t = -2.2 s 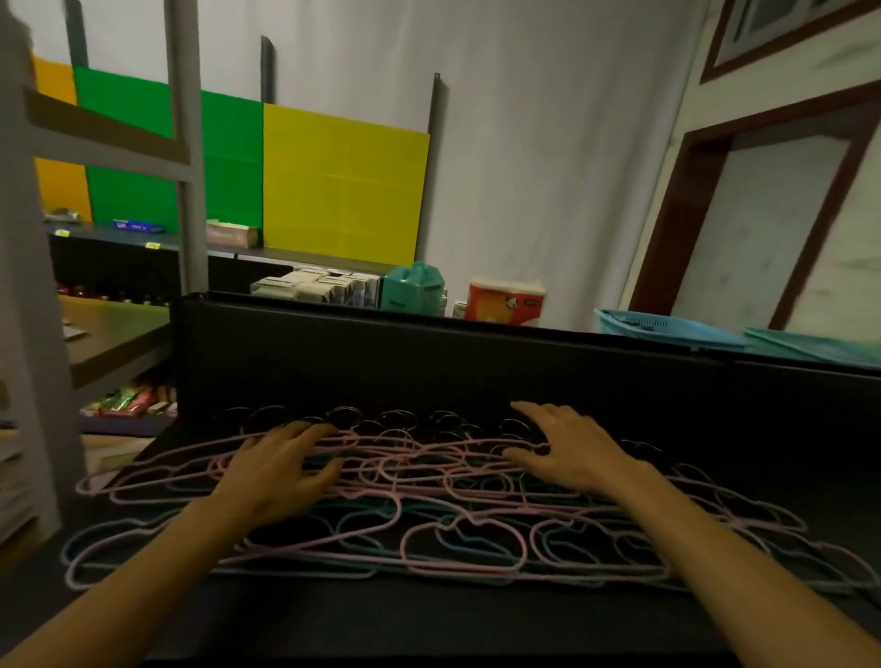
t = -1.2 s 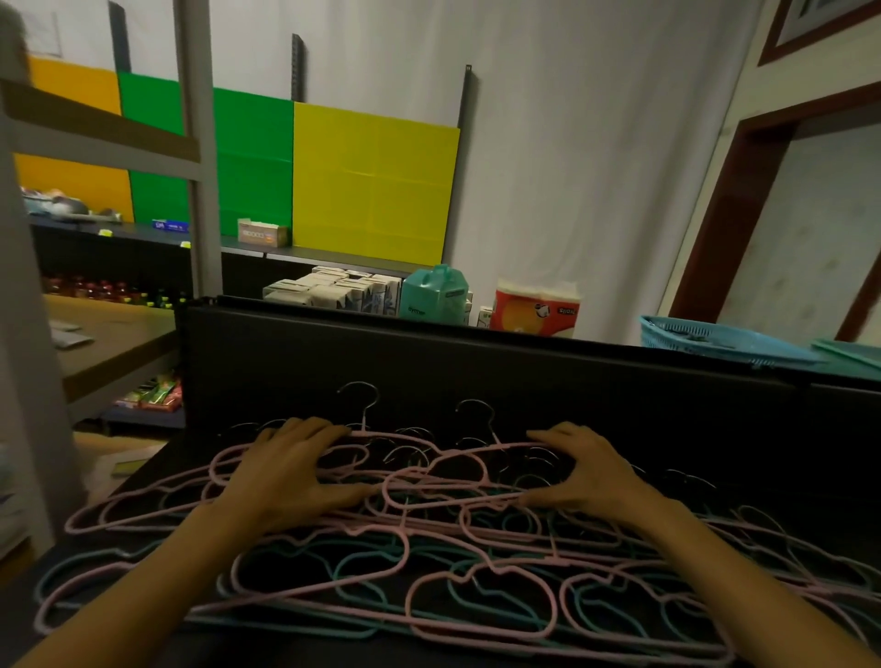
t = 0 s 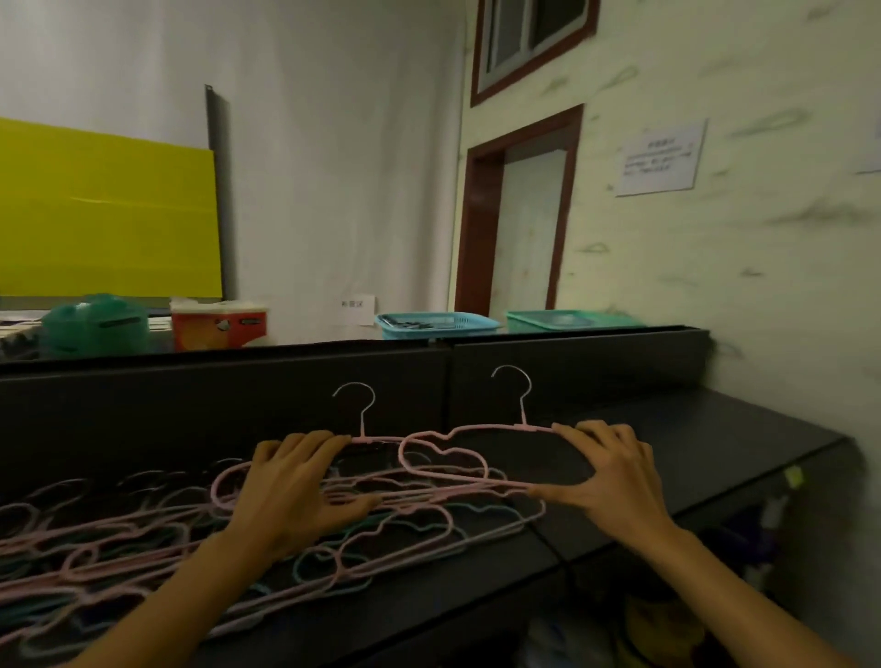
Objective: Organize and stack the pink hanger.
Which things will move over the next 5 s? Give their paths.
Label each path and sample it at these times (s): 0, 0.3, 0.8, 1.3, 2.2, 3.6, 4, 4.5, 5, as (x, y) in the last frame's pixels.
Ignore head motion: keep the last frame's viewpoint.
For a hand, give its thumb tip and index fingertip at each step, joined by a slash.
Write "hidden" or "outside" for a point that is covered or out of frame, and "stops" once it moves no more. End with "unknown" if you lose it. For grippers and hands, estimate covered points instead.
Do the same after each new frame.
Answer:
pink plastic hanger: (352, 474) (492, 486) (573, 467) (584, 445) (594, 440) stops
pink plastic hanger: (520, 459) (656, 470) (686, 450) (686, 426) (631, 436) (597, 441) stops
left hand: (375, 490)/(336, 459) (533, 503)/(487, 467) (616, 477)/(572, 432) (629, 447)/(584, 426) (613, 438)/(559, 411) (591, 439)/(557, 416) (592, 446)/(560, 415) (569, 475)/(523, 457) (352, 569)/(294, 555)
right hand: (531, 483)/(552, 429) (680, 492)/(692, 455) (709, 464)/(717, 436) (704, 431)/(705, 403) (658, 435)/(644, 412) (644, 435)/(631, 420) (648, 436)/(629, 416) (604, 442)/(558, 409) (452, 475)/(408, 419)

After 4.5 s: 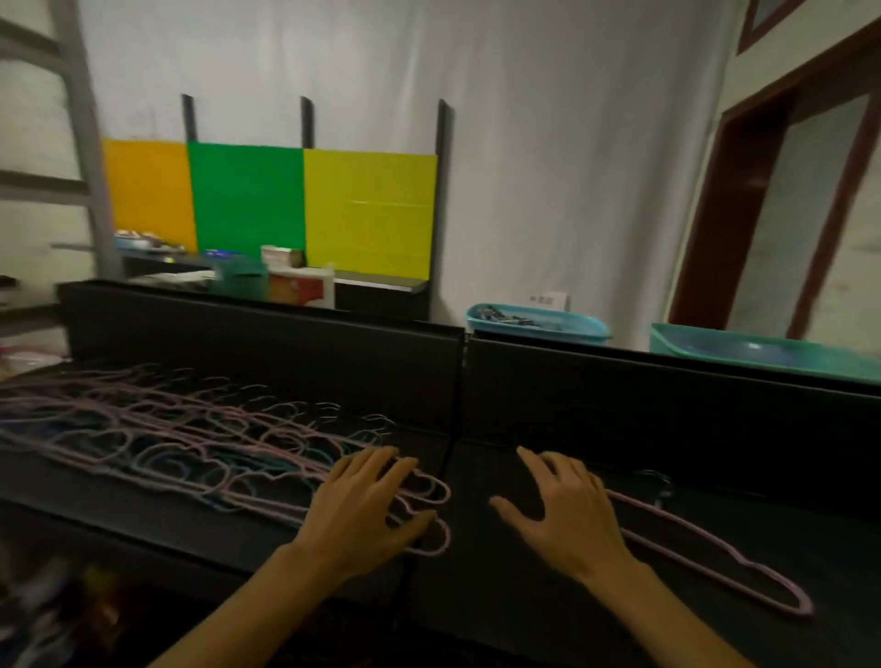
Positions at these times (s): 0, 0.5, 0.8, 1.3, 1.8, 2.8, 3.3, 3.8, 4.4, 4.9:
pink plastic hanger: hidden hidden hidden outside outside outside outside outside (153, 380) (332, 455)
pink plastic hanger: hidden hidden hidden hidden outside outside outside (5, 419) (148, 499) outside
left hand: (432, 516)/(415, 474) (137, 473)/(146, 449) outside/(23, 409) outside outside/(9, 355) outside/(26, 356) outside/(3, 355) outside/(37, 344) (100, 388)/(195, 359) (285, 479)/(370, 420)
right hand: (496, 497)/(518, 442) (222, 433)/(282, 381) (103, 426)/(186, 379) (103, 379)/(152, 348) (33, 363)/(79, 336) outside outside outside/(25, 386) (78, 527)/(159, 443) outside/(432, 649)

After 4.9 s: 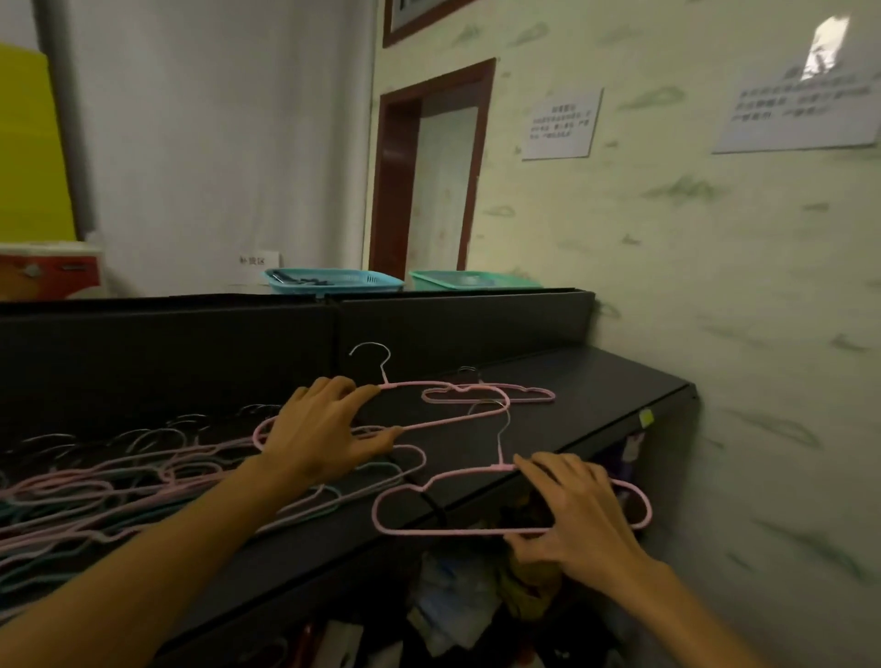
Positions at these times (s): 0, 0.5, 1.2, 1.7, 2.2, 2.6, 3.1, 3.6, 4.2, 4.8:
pink plastic hanger: (385, 412) (466, 373) (501, 371) (506, 377) (506, 380) (506, 379) (512, 374) (499, 375) stops
pink plastic hanger: (507, 500) (576, 430) (591, 357) (557, 353) (559, 360) (558, 363) (538, 373) (503, 375) stops
left hand: (401, 433)/(378, 379) (481, 388)/(453, 360) (505, 380)/(480, 361) (506, 389)/(478, 370) (502, 393)/(480, 372) (502, 394)/(482, 371) (494, 388)/(455, 365) (489, 387)/(455, 364) (488, 389)/(463, 377) (487, 391)/(462, 379)
right hand: (507, 546)/(517, 474) (575, 453)/(589, 424) (580, 360)/(601, 340) (554, 361)/(560, 336) (556, 367)/(560, 345) (555, 371)/(559, 349) (536, 388)/(535, 357) (503, 396)/(496, 366) (520, 388)/(520, 385) (521, 387)/(515, 383)

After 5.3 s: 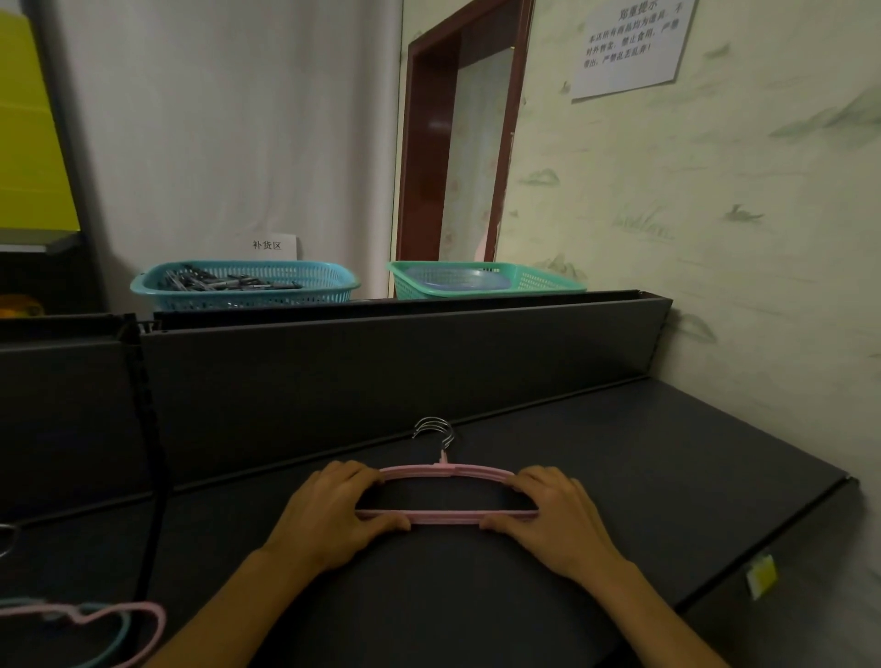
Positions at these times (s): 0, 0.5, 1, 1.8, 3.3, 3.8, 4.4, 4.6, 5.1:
left hand: (406, 527)/(392, 463) (408, 526)/(391, 465) (391, 536)/(356, 473) unknown
right hand: (484, 521)/(498, 473) (487, 521)/(498, 475) (494, 507)/(494, 485) outside unknown

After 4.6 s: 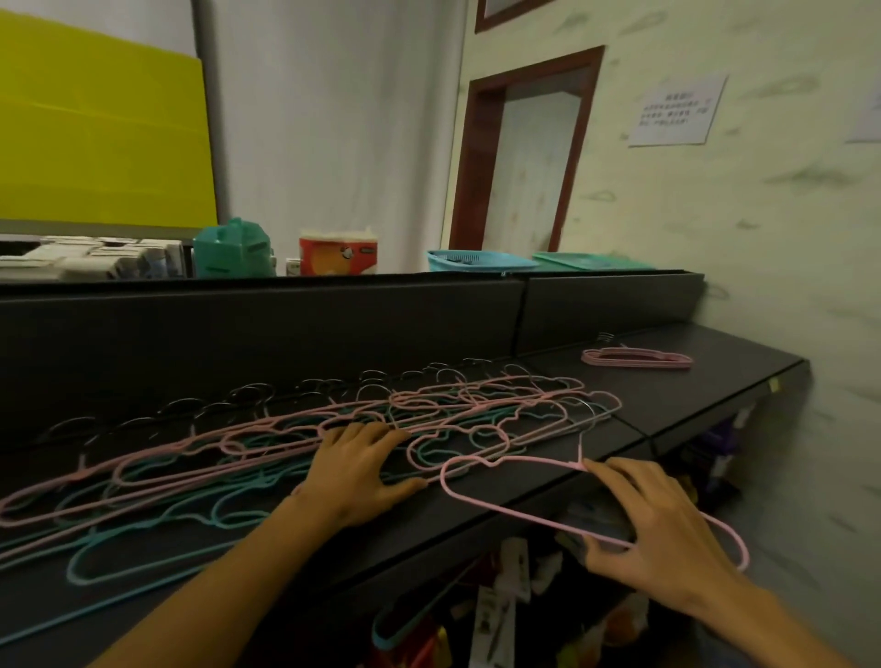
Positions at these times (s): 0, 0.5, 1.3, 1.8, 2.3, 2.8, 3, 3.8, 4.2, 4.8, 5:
pink plastic hanger: (581, 501) (606, 474) (620, 470) (638, 459) (715, 429) (726, 373) (734, 363) (715, 339) (713, 339) (704, 344) (695, 346)
pink plastic hanger: (379, 464) (410, 467) (423, 469) (458, 460) (585, 412) (622, 361) (629, 356) (639, 349) stops
left hand: (430, 482)/(410, 425) (440, 478)/(421, 417) (455, 483)/(428, 430) (491, 487)/(468, 415) (606, 434)/(597, 375) (641, 376)/(640, 333) (648, 369)/(643, 332) (651, 359)/(638, 334) (655, 358)/(643, 336) (661, 358)/(637, 337) (653, 358)/(629, 333)
right hand: (588, 549)/(584, 467) (612, 512)/(600, 440) (632, 503)/(605, 432) (650, 494)/(629, 428) (723, 458)/(713, 407) (727, 394)/(727, 357) (737, 381)/(735, 349) (721, 351)/(711, 328) (717, 350)/(708, 329) (709, 356)/(698, 331) (702, 358)/(687, 331)

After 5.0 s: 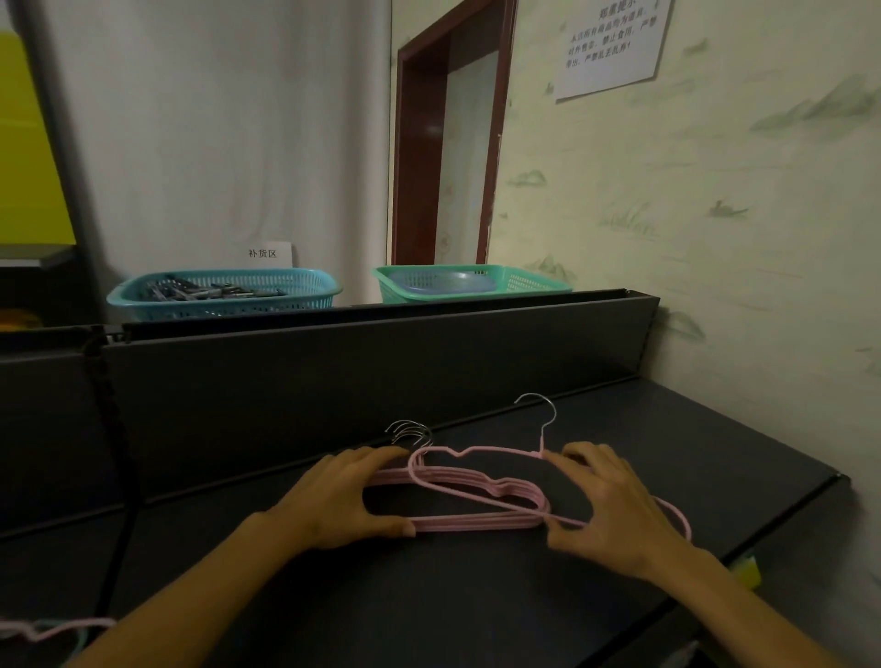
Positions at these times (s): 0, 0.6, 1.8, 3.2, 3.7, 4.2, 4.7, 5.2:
pink plastic hanger: (541, 486) (417, 492) stops
pink plastic hanger: (420, 499) (401, 498) (418, 497) stops
left hand: (414, 528)/(411, 443) (364, 537)/(369, 451) (360, 526)/(364, 477) (397, 470)/(419, 456) (390, 469)/(418, 454) (375, 475)/(418, 451) (381, 477)/(400, 447) (349, 526)/(375, 473)
right hand: (542, 526)/(537, 443) (422, 523)/(415, 444) (472, 527)/(475, 472) (453, 471)/(427, 455) (461, 474)/(427, 451) (468, 471)/(429, 449) (462, 476)/(445, 445) (501, 530)/(467, 462)

